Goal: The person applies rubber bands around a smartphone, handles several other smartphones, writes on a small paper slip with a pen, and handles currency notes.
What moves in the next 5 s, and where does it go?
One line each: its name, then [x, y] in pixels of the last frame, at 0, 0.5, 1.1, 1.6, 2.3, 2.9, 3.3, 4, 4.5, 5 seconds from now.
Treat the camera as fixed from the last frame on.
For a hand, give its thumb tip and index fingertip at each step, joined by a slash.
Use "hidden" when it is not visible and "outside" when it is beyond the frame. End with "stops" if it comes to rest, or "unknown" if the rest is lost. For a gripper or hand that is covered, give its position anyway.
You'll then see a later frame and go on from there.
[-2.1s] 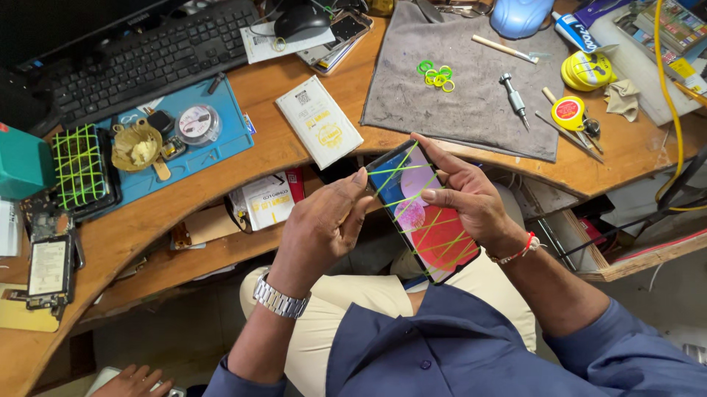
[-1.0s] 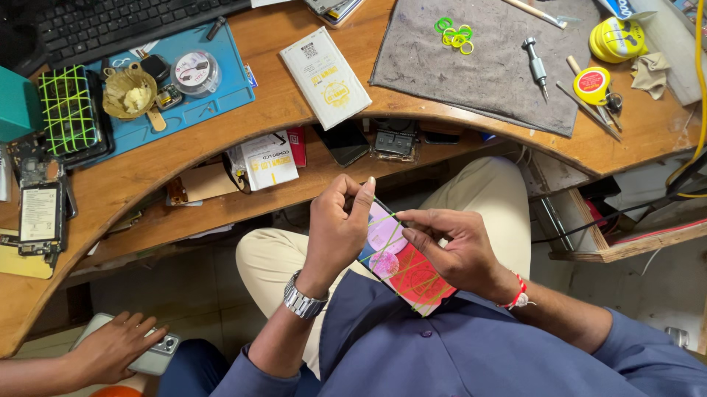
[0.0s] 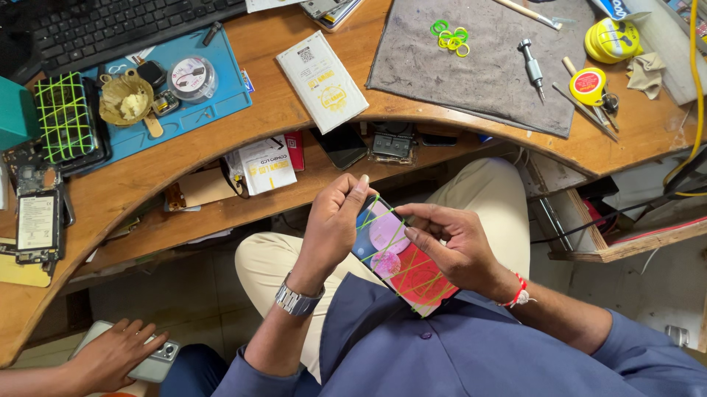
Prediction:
smartphone with red and purple wallpaper: [400, 255] [411, 253] [391, 280] [380, 275] [384, 280] [381, 284] [382, 287] [338, 208] [355, 194] [354, 199]
green rubber band: hidden hidden hidden [445, 23] [367, 183] [387, 195] [392, 218] [357, 196] stops
left hand: [365, 179]/[372, 202] [379, 184]/[387, 198] [369, 204]/[367, 214] [353, 200]/[353, 212] [370, 193]/[362, 186] [381, 225]/[367, 200] [378, 258]/[364, 202] [282, 167]/[296, 189] [282, 160]/[299, 184] [278, 167]/[304, 177]
right hand: [410, 234]/[398, 215] [409, 248]/[393, 227] [490, 48]/[492, 44] [454, 13]/[452, 13] [375, 180]/[377, 174] [408, 195]/[384, 199] [399, 244]/[380, 217] [411, 219]/[421, 226] [420, 210]/[428, 208] [420, 208]/[426, 208]

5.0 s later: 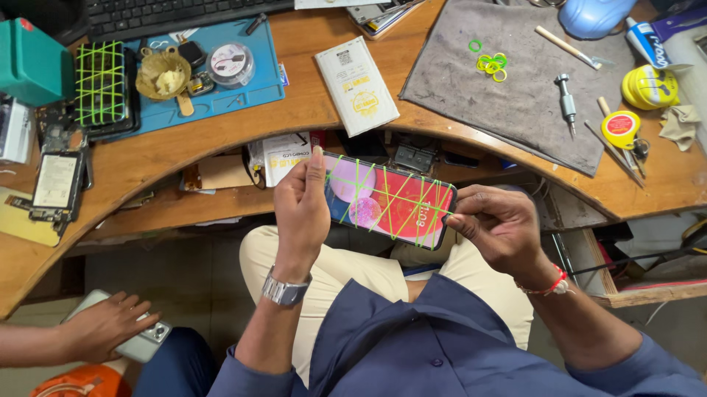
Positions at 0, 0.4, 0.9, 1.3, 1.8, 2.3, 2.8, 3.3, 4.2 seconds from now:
smartphone with red and purple wallpaper: [384, 201] [383, 239] [390, 296] [395, 291] [397, 290] [400, 291] [422, 297] [423, 299] [415, 292]
small bunch of yellow rubber bands: hidden hidden [528, 52] [470, 108] [485, 206] [501, 304] [593, 74] [500, 92] [499, 94]
left hand: [315, 158]/[337, 171] [332, 175]/[345, 203] [375, 216]/[352, 242] [362, 210]/[351, 227] [371, 206]/[354, 226] [375, 207]/[365, 228] [441, 258]/[402, 245] [450, 260]/[407, 246] [448, 250]/[405, 237]
right hand: [450, 220]/[455, 220] [520, 126]/[520, 121] [517, 63]/[521, 62] [492, 114]/[494, 112] [519, 367]/[519, 364] [546, 305]/[544, 314] [579, 86]/[595, 91] [502, 104]/[506, 101] [562, 100]/[585, 90]

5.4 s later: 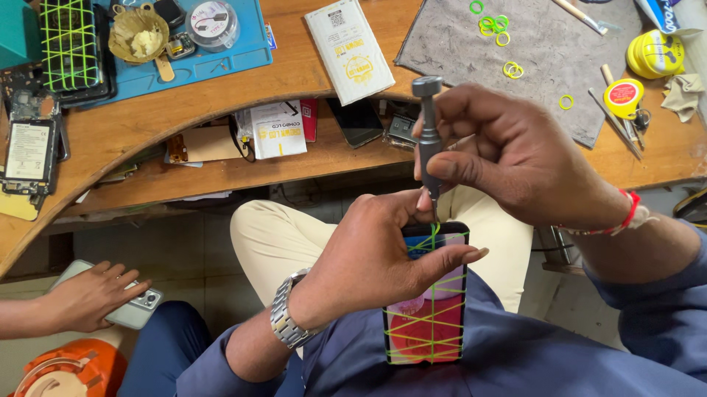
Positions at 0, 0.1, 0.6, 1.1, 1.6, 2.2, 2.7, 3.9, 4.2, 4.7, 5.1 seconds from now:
smartphone with red and purple wallpaper: [425, 294] [428, 295] [430, 296] [435, 303] [432, 302] [430, 299] [433, 306] [402, 292] [393, 294] [391, 301] [397, 298]
silver precision screwdriver: [430, 141] [427, 143] [401, 170] [402, 161] [411, 185] [399, 160] [403, 188] [526, 186] [447, 289] [429, 291] [466, 251]
left hand: [475, 258]/[420, 235] [473, 258]/[420, 236] [487, 253]/[435, 256] [495, 273]/[431, 287] [487, 266]/[447, 262] [487, 265]/[422, 271] [489, 273]/[436, 254] [399, 213]/[407, 215] [387, 215]/[393, 213] [385, 214]/[388, 217] [387, 208]/[389, 207]
right hand: [439, 167]/[421, 132] [433, 164]/[414, 134] [399, 182]/[381, 168] [409, 187]/[393, 169] [419, 215]/[395, 185] [415, 194]/[396, 166] [419, 219]/[384, 184] [492, 206]/[472, 194] [414, 254]/[409, 234] [408, 252]/[401, 227] [432, 243]/[414, 215]

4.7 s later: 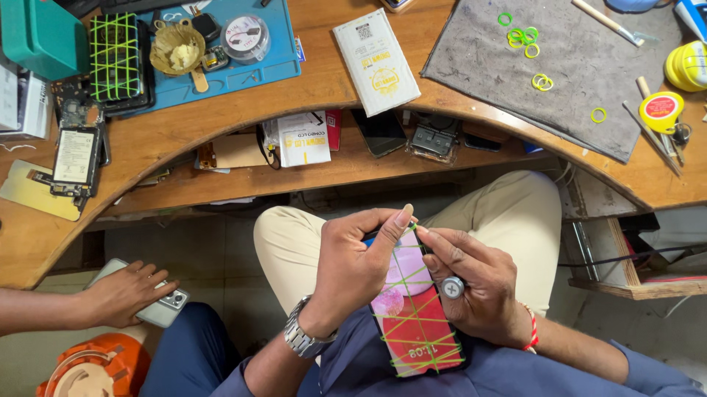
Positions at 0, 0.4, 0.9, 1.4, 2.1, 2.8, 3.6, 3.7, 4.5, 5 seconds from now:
smartphone with red and purple wallpaper: [411, 301] [417, 299] [430, 299] [419, 289] [408, 281] [411, 289] [381, 291] [379, 294] [381, 291] [376, 285]
silver precision screwdriver: [452, 287] [464, 260] [642, 52] [652, 42] stops
small bunch of yellow rubber bands: [541, 82] [541, 82] [541, 82] [529, 76] [489, 122] [418, 205] [395, 257] [397, 273] [382, 270] [377, 265]
left hand: [407, 216]/[410, 219] [409, 210]/[411, 209] [408, 207]/[418, 218] [396, 196]/[407, 187] [369, 204]/[379, 181] [379, 203]/[381, 184] [330, 222]/[321, 242] [317, 232]/[313, 254] [312, 229]/[310, 250] [309, 221]/[307, 245]
right hand: [429, 254]/[423, 228] [453, 246]/[436, 218] [564, 73]/[577, 71] [532, 75]/[536, 72] [510, 339]/[514, 337] [442, 235]/[436, 209] [450, 289]/[460, 283] [464, 316]/[469, 307] [458, 322]/[467, 320] [458, 309]/[455, 294]

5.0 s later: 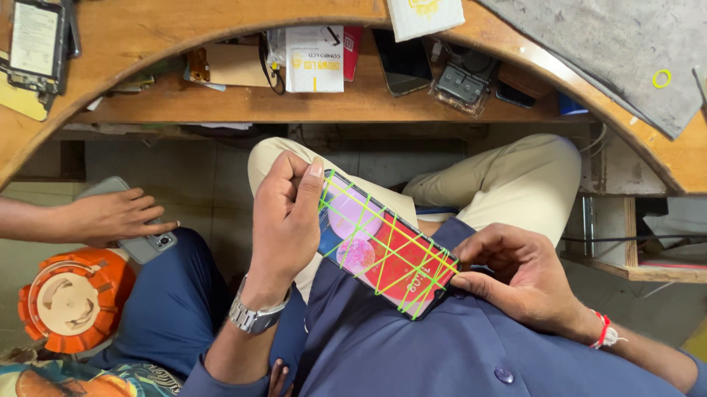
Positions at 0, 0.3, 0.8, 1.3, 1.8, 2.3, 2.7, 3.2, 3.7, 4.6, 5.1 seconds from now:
smartphone with red and purple wallpaper: [382, 245] [388, 220] [468, 234] [445, 249] [454, 244] [439, 259] [421, 257] [423, 252] [427, 256] [414, 262] [418, 264]
yellow rubber band: [661, 78] [661, 78] [661, 78] [670, 76] [680, 73] hidden hidden hidden hidden [457, 132] [445, 152]
left hand: [317, 166]/[312, 192] [326, 145]/[327, 166] [434, 174]/[433, 146] [450, 154]/[435, 174] [456, 137]/[465, 143] [423, 156]/[441, 151] [389, 164]/[408, 145] [385, 168]/[404, 169] [384, 173]/[397, 175] [388, 205]/[403, 161] [396, 218]/[419, 148]
right hand: [465, 280]/[464, 264] [460, 254]/[458, 215] [500, 180]/[479, 177] [597, 17]/[605, 16] [692, 78]/[686, 66] [549, 180]/[556, 151] [540, 340]/[534, 331] [486, 266]/[486, 259] [608, 375]/[605, 366] [447, 159]/[449, 152] [459, 242]/[468, 199]

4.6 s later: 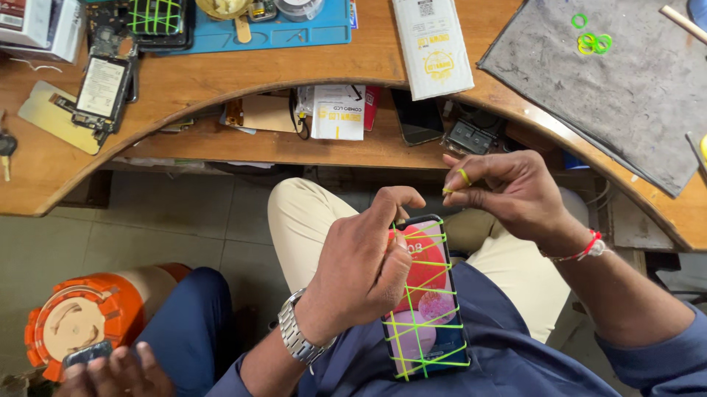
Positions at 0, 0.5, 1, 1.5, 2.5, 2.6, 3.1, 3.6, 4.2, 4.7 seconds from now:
smartphone with red and purple wallpaper: [422, 298] [426, 299] [422, 306] [385, 210] [407, 201] [412, 203] [434, 278] [452, 275] [456, 276] [441, 254]
yellow rubber band: [462, 176] [451, 198] [427, 232] [434, 220] [423, 204] hidden hidden hidden hidden hidden
green rubber band: hidden hidden hidden hidden hidden hidden [623, 35] [635, 35] [648, 48] [624, 95]
left hand: [398, 242]/[412, 202] [405, 254]/[427, 191] [421, 219]/[407, 224] [332, 150]/[337, 179] [339, 152]/[348, 176] [342, 155]/[356, 167] [414, 199]/[398, 222] [441, 194]/[429, 216] [442, 185]/[451, 179] [431, 173]/[433, 159]
right hand: [453, 199]/[455, 193] [464, 279]/[472, 238] [475, 351]/[444, 269] [466, 247]/[461, 238] [481, 230]/[471, 224] [479, 239]/[472, 234] [651, 30]/[651, 20] [640, 33]/[638, 34] [650, 48]/[648, 42] [490, 311]/[494, 303]

